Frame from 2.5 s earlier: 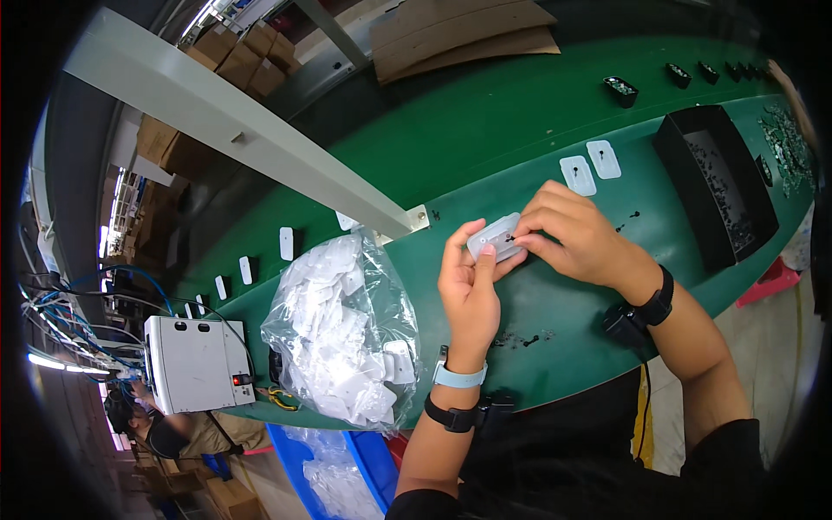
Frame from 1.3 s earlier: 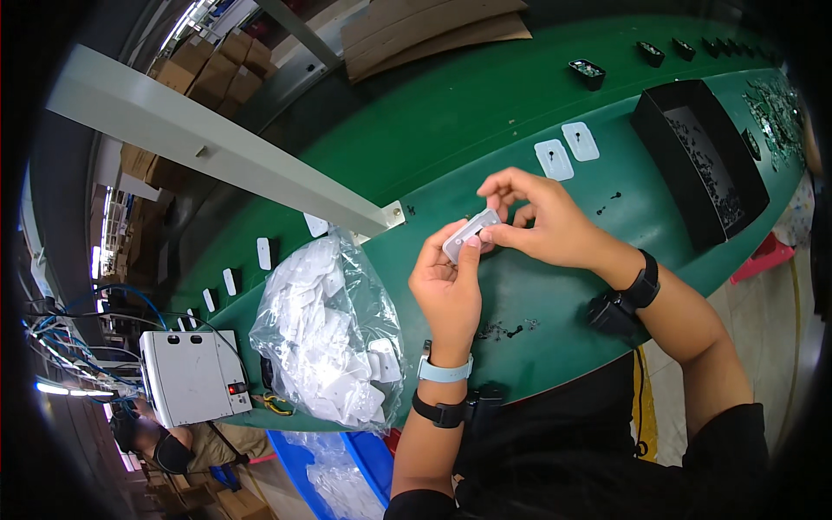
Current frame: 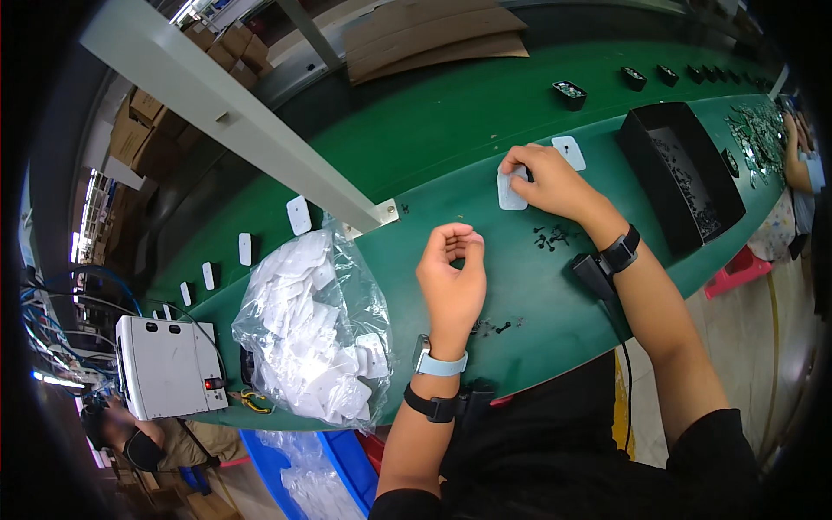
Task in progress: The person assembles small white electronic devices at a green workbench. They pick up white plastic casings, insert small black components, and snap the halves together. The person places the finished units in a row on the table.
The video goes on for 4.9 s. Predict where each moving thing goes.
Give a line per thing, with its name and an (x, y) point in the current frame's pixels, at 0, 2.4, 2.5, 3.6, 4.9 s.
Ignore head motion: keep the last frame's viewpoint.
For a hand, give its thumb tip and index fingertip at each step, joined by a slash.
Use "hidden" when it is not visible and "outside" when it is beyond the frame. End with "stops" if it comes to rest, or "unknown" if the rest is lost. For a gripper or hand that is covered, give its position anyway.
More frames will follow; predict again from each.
white plastic cover: hidden (368, 349) (369, 349) (463, 250) (468, 251)
left hand: (475, 235)/(468, 231) (372, 366)/(359, 339) (377, 366)/(362, 339) (461, 250)/(456, 228) (473, 263)/(471, 232)
right hand: (517, 179)/(510, 170) (529, 283)/(520, 285) (524, 298)/(516, 302) (500, 252)/(504, 246) (492, 258)/(504, 247)

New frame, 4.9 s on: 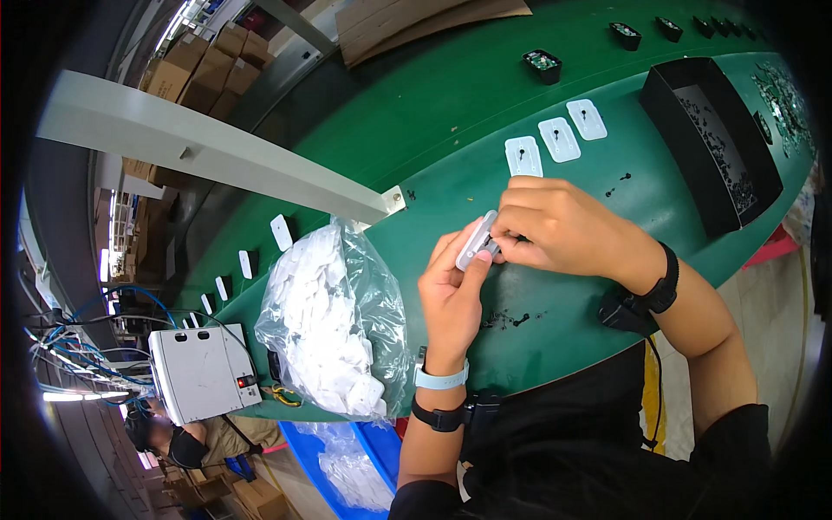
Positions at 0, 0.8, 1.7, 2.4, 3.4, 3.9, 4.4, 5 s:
white plastic cover: (477, 240) (482, 244) (481, 238) (487, 162) (479, 176) stops
small black insert: (491, 238) (488, 242) hidden hidden (477, 171) stops
left hand: (485, 252)/(482, 217) (483, 247)/(485, 230) (484, 239)/(480, 229) (455, 223)/(454, 221) (439, 235)/(437, 233) (446, 235)/(444, 233) (439, 162)/(425, 152) (370, 372)/(364, 338)
right hand: (504, 248)/(517, 235) (503, 245)/(502, 232) (491, 238)/(483, 220) (494, 150)/(487, 141) (567, 207)/(561, 208) (561, 217)/(562, 212) (550, 204)/(537, 206) (559, 196)/(547, 197)

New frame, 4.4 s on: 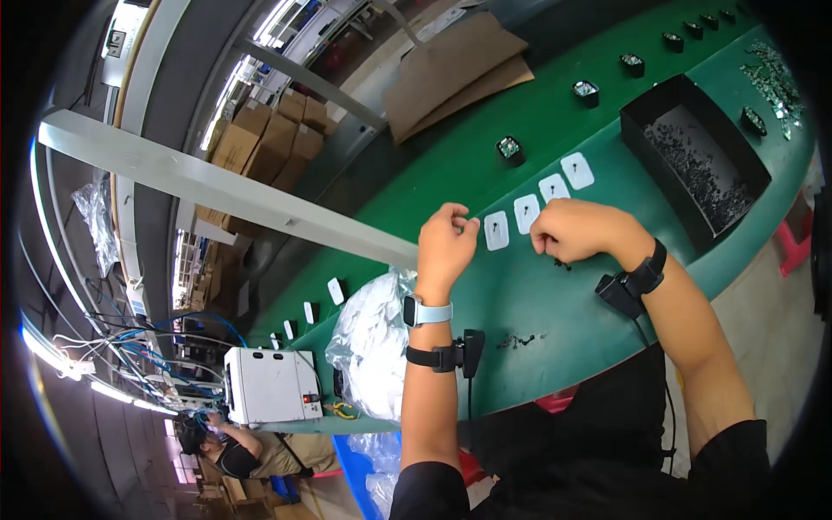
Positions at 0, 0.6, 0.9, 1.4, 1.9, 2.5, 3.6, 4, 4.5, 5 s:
white plastic cover: hidden (411, 367) (412, 358) (460, 284) (504, 270) (511, 273) (513, 272) (509, 273) (476, 251) (471, 250)
black housing with circuit board: (510, 151) (510, 151) (510, 151) (510, 151) (510, 151) (510, 151) (510, 151) (510, 151) (510, 151) (488, 205)
small black insert: hidden hidden hidden hidden (514, 262) (511, 264) (515, 271) (496, 260) (474, 248) (467, 248)
left hand: (472, 220)/(462, 213) (420, 384)/(417, 356) (418, 368)/(414, 346) (440, 276)/(458, 252) (507, 274)/(512, 253) (504, 276)/(513, 261) (508, 274)/(514, 261) (507, 271)/(513, 264) (469, 255)/(479, 248) (464, 256)/(475, 243)
right hand: (556, 245)/(548, 248) (565, 238)/(555, 240) (568, 239)/(561, 239) (572, 251)/(574, 251) (526, 263)/(526, 256) (528, 268)/(524, 260) (527, 270)/(514, 248) (518, 272)/(507, 256) (490, 179)/(499, 142) (494, 203)/(487, 193)

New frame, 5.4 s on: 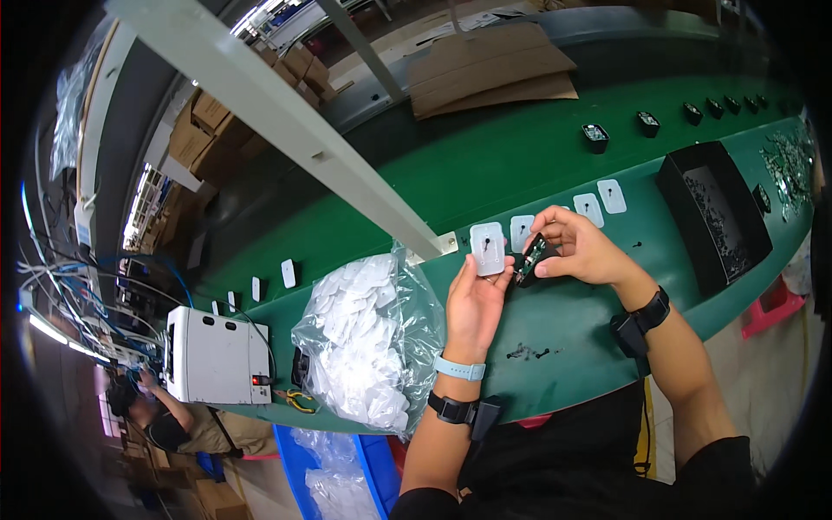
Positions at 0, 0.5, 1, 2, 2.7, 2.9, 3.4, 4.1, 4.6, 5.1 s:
white plastic cover: (487, 248) (519, 244) (532, 243) (517, 253) (486, 259) (467, 182) (480, 186) stops
black housing with circuit board: (532, 257) (536, 245) (532, 252) (523, 244) (504, 245) (491, 178) (488, 189) stops
small black insert: (486, 244) (504, 247) hidden hidden hidden hidden hidden hidden hidden hidden
left hand: (466, 255)/(490, 238) (504, 266)/(502, 238) (518, 275)/(512, 245) (517, 273)/(496, 247) (510, 266)/(490, 246) (511, 259)/(495, 244) (473, 340)/(466, 332) (396, 375)/(395, 352) (392, 372)/(386, 367) (399, 332)/(394, 320)
right hand: (537, 273)/(532, 234) (533, 257)/(526, 226) (530, 266)/(525, 233) (523, 270)/(517, 233) (523, 253)/(518, 222) (505, 176)/(496, 158) (507, 164)/(499, 145) (557, 246)/(548, 248) (534, 342)/(531, 340) (535, 339)/(532, 335)

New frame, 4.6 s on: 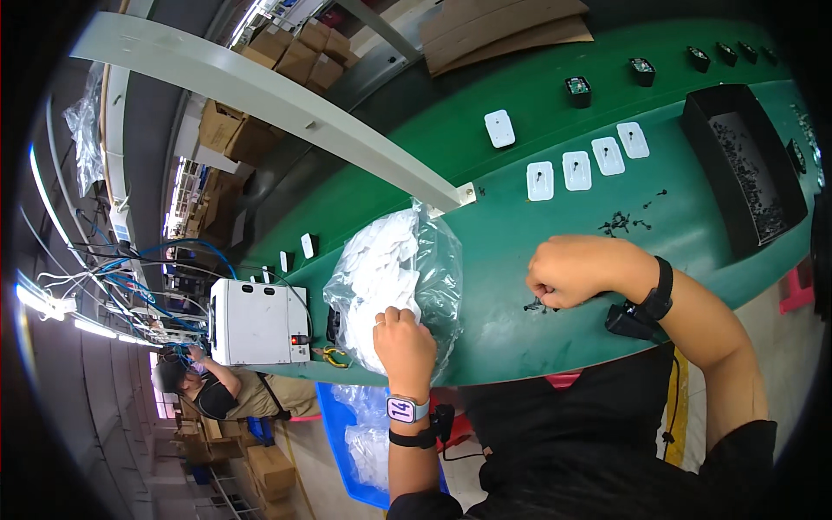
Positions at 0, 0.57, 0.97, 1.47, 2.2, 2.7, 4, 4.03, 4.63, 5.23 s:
white plastic cover: hidden (429, 281) (493, 203) (511, 221) (527, 218) (536, 213) (518, 215) stops
left hand: (416, 325)/(411, 320) (415, 284)/(411, 273) (476, 203)/(486, 185) (492, 211)/(496, 202) (543, 238)/(519, 189) (538, 234)/(529, 206) (517, 223)/(513, 201) (517, 223)/(512, 201) (515, 220)/(511, 202) (513, 221)/(513, 210)
right hand: (553, 296)/(551, 293) (554, 292)/(552, 289) (561, 286)/(556, 286) (554, 295)/(553, 288) (543, 219)/(545, 212) (542, 212)/(537, 193) (524, 207)/(523, 217) (524, 208)/(523, 217) (524, 211)/(525, 221) (527, 222)/(527, 223)

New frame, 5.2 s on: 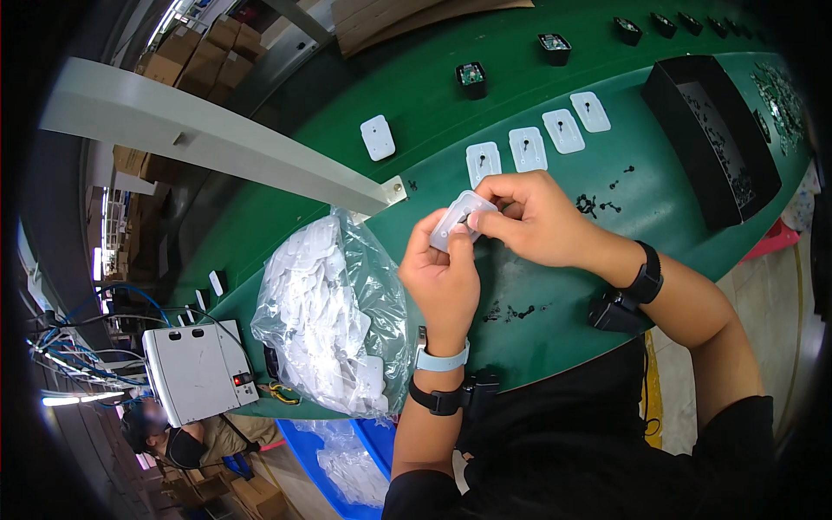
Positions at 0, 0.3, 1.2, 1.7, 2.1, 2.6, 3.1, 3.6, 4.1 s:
white plastic cover: (463, 221) (462, 220) (422, 205) (433, 206) (449, 204) (475, 197) (477, 204) (471, 211) (445, 210)
black housing with circuit board: (471, 81) (471, 81) (466, 77) (493, 182) (499, 209) (499, 199) (496, 201) (493, 208) (451, 198)
small black insert: (465, 218) (465, 215) (428, 197) (435, 200) (448, 199) hidden hidden hidden hidden
left hand: (457, 221)/(454, 207) (454, 219)/(454, 207) (424, 202)/(431, 191) (412, 207)/(435, 190) (431, 212)/(444, 190) (470, 217)/(467, 194) (482, 229)/(470, 202) (483, 234)/(467, 203) (468, 223)/(430, 204)
right hand: (475, 221)/(475, 222) (481, 211)/(472, 199) (466, 90)/(484, 62) (515, 196)/(489, 158) (507, 223)/(491, 180) (501, 208)/(490, 178) (500, 220)/(485, 189) (504, 228)/(481, 192) (474, 230)/(455, 173)

